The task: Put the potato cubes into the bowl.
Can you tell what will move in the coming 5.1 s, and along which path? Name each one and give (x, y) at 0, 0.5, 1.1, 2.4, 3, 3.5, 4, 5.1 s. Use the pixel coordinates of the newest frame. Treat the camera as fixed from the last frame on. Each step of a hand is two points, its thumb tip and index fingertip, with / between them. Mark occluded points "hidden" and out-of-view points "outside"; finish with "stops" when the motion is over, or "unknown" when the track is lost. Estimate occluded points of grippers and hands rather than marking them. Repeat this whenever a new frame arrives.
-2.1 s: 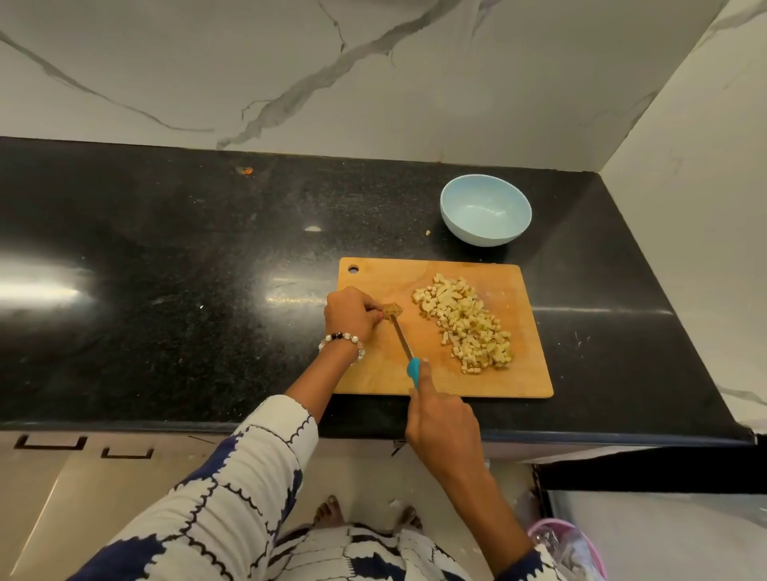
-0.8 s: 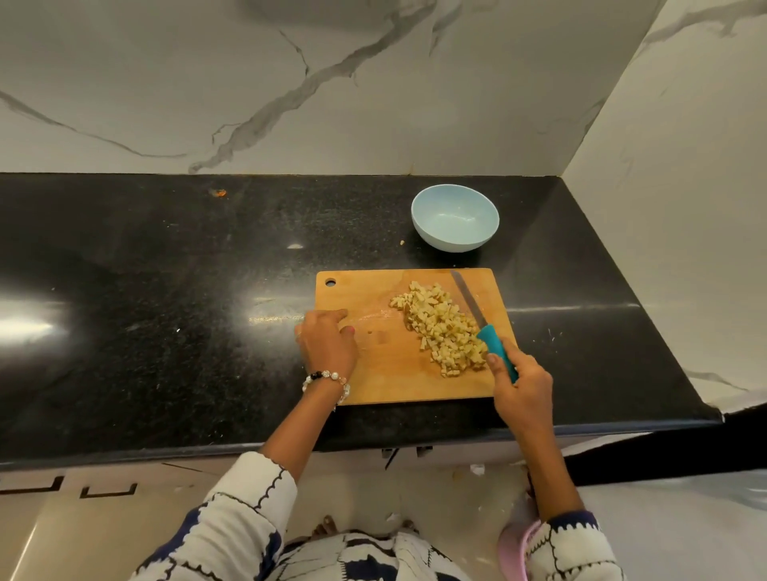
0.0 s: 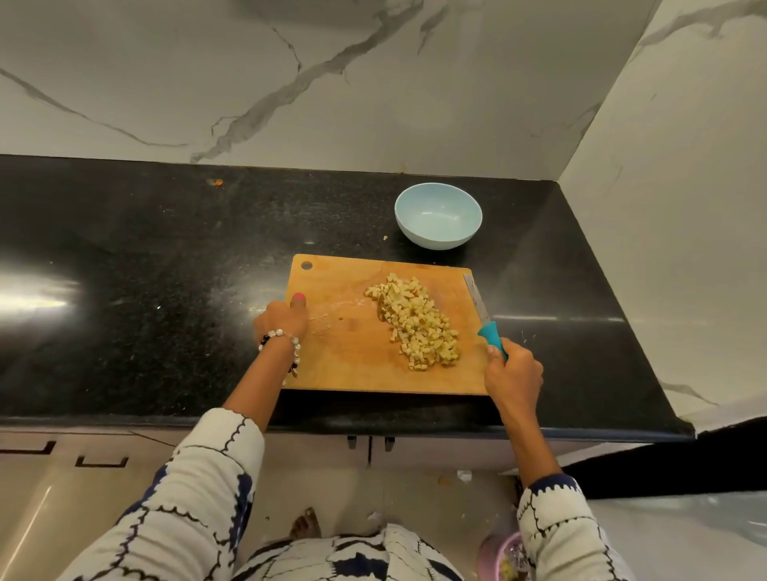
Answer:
wooden cutting board: (386, 323) (395, 331) (367, 264) (368, 234) (367, 243) (370, 238) stops
knife with blue handle: (487, 326) (499, 350) (472, 289) (487, 265) (480, 227) (479, 215) (476, 234) (470, 220)
pile of potato cubes: (415, 321) (421, 324) (396, 258) (395, 221) (390, 234) stops
left hand: (297, 293)/(288, 321) (286, 288)/(278, 318) (269, 229)/(260, 252) (280, 203)/(275, 228) (274, 212)/(269, 239) (278, 209)/(272, 235) (287, 204)/(281, 232) (283, 201)/(277, 231)
right hand: (496, 344)/(496, 344) (523, 374)/(516, 343) (497, 295)/(473, 275) (514, 269)/(489, 251) (510, 238)/(486, 216) (506, 228)/(487, 204) (507, 243)/(482, 220) (496, 231)/(476, 205)

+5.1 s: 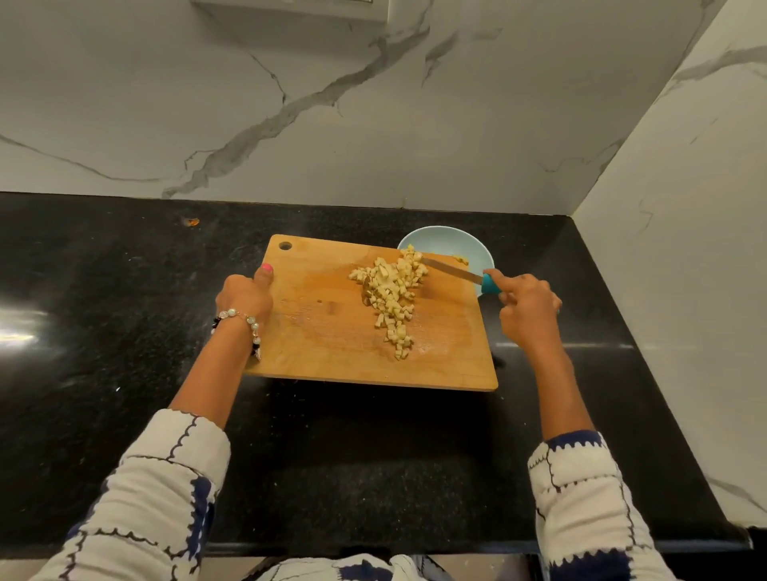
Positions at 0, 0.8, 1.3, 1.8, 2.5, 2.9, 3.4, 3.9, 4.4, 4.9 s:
wooden cutting board: (370, 310) (368, 309) (366, 309) (364, 313) (378, 318) (379, 308) (387, 305) (395, 312) (386, 311) (385, 316)
knife with blue handle: (484, 281) (487, 278) (506, 278) (487, 279) (486, 276) (466, 320) (478, 306) (491, 265) (508, 292) (485, 291)
pile of potato cubes: (392, 290) (386, 288) (384, 288) (381, 294) (394, 301) (395, 290) (403, 279) (405, 282) (396, 282) (395, 288)
left hand: (265, 262)/(259, 294) (263, 250)/(261, 281) (264, 251)/(259, 281) (262, 255)/(258, 285) (276, 252)/(273, 284) (276, 251)/(274, 280) (285, 253)/(274, 279) (291, 253)/(291, 283) (283, 254)/(280, 284) (280, 259)/(274, 287)
right hand: (515, 296)/(491, 264) (511, 295)/(497, 265) (528, 298)/(513, 273) (510, 296)/(496, 266) (497, 288)/(496, 265) (503, 329)/(467, 303) (505, 315)/(479, 289) (505, 276)/(496, 254) (540, 307)/(514, 276) (514, 303)/(487, 275)

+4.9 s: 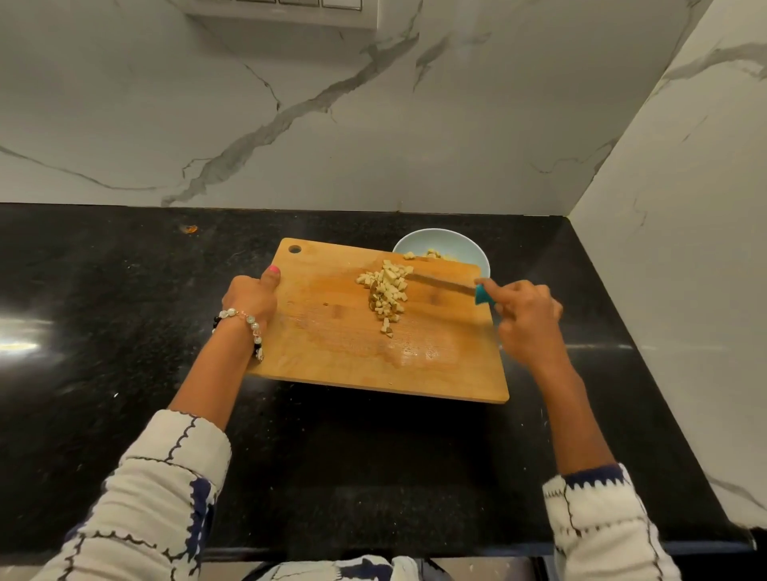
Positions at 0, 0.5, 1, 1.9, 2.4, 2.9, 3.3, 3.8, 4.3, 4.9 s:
wooden cutting board: (380, 319) (397, 320) (404, 321) (413, 323) (414, 318) (417, 321) (407, 320) (395, 315) (390, 314) (387, 316)
knife with blue handle: (478, 292) (469, 311) (485, 273) (472, 278) (451, 284) (469, 262) (479, 272) (493, 274) (463, 292) (499, 296)
pile of potato cubes: (388, 290) (409, 280) (408, 277) (433, 256) stops
left hand: (274, 264)/(269, 292) (293, 259)/(290, 289) (301, 258)/(300, 290) (314, 256)/(313, 289) (313, 251)/(312, 284) (318, 253)/(316, 286) (308, 254)/(305, 288) (291, 253)/(287, 283) stops
right hand: (508, 303)/(480, 276) (493, 322)/(473, 294) (499, 282)/(492, 263) (485, 286)/(478, 271) (467, 289)/(455, 262) (479, 277)/(479, 245) (488, 277)/(483, 258) (506, 283)/(493, 263) (490, 293)/(461, 270) (527, 302)/(502, 277)

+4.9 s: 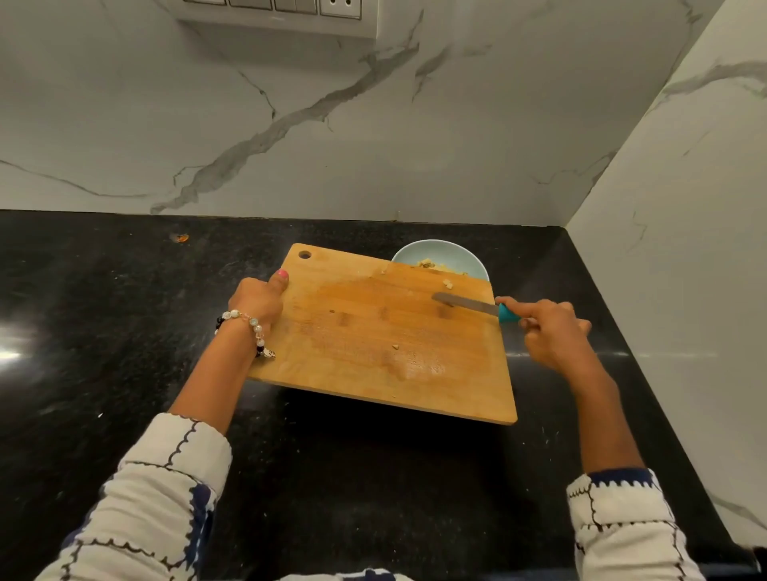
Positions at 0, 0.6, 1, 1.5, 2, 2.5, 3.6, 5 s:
wooden cutting board: (386, 332) (384, 333) (389, 337) (391, 334) (380, 326) (372, 372) (371, 435) (371, 435)
knife with blue handle: (500, 311) (445, 297) (484, 284) (472, 293) (472, 313) (493, 276) (468, 312) (465, 398)
left hand: (283, 267)/(280, 299) (279, 268)/(277, 300) (283, 267)/(281, 299) (287, 266)/(282, 297) (275, 269)/(268, 296) (247, 308)/(250, 345) (307, 355)/(295, 350) (388, 281)/(386, 271)
right hand: (529, 318)/(503, 292) (473, 303)/(445, 275) (491, 290)/(493, 272) (491, 303)/(475, 275) (501, 323)/(469, 295) (511, 301)/(509, 267) (492, 341)/(488, 317) (459, 405)/(479, 387)

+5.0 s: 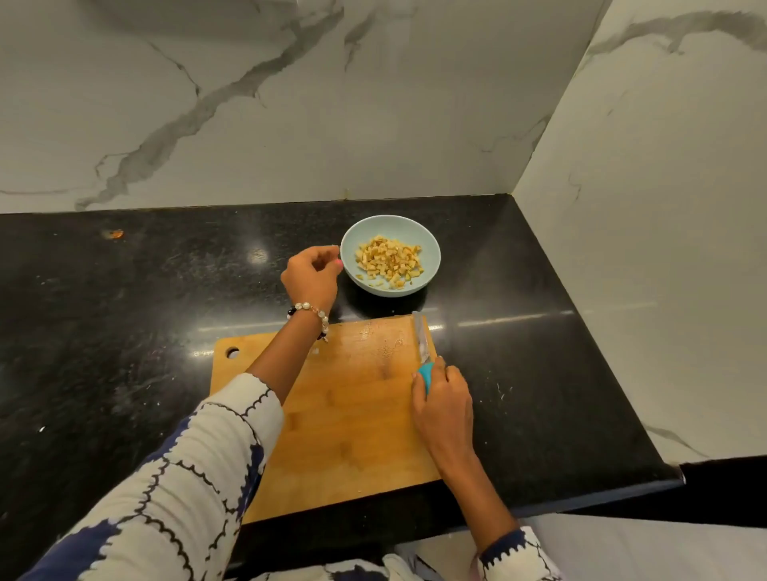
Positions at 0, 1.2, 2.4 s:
knife with blue handle: (425, 365) (431, 383) (431, 383)
left hand: (338, 259)/(336, 249) (285, 251)/(287, 246) (332, 266)/(330, 268)
right hand: (417, 373)/(436, 354) (328, 256)/(322, 248) (399, 221)/(399, 217)

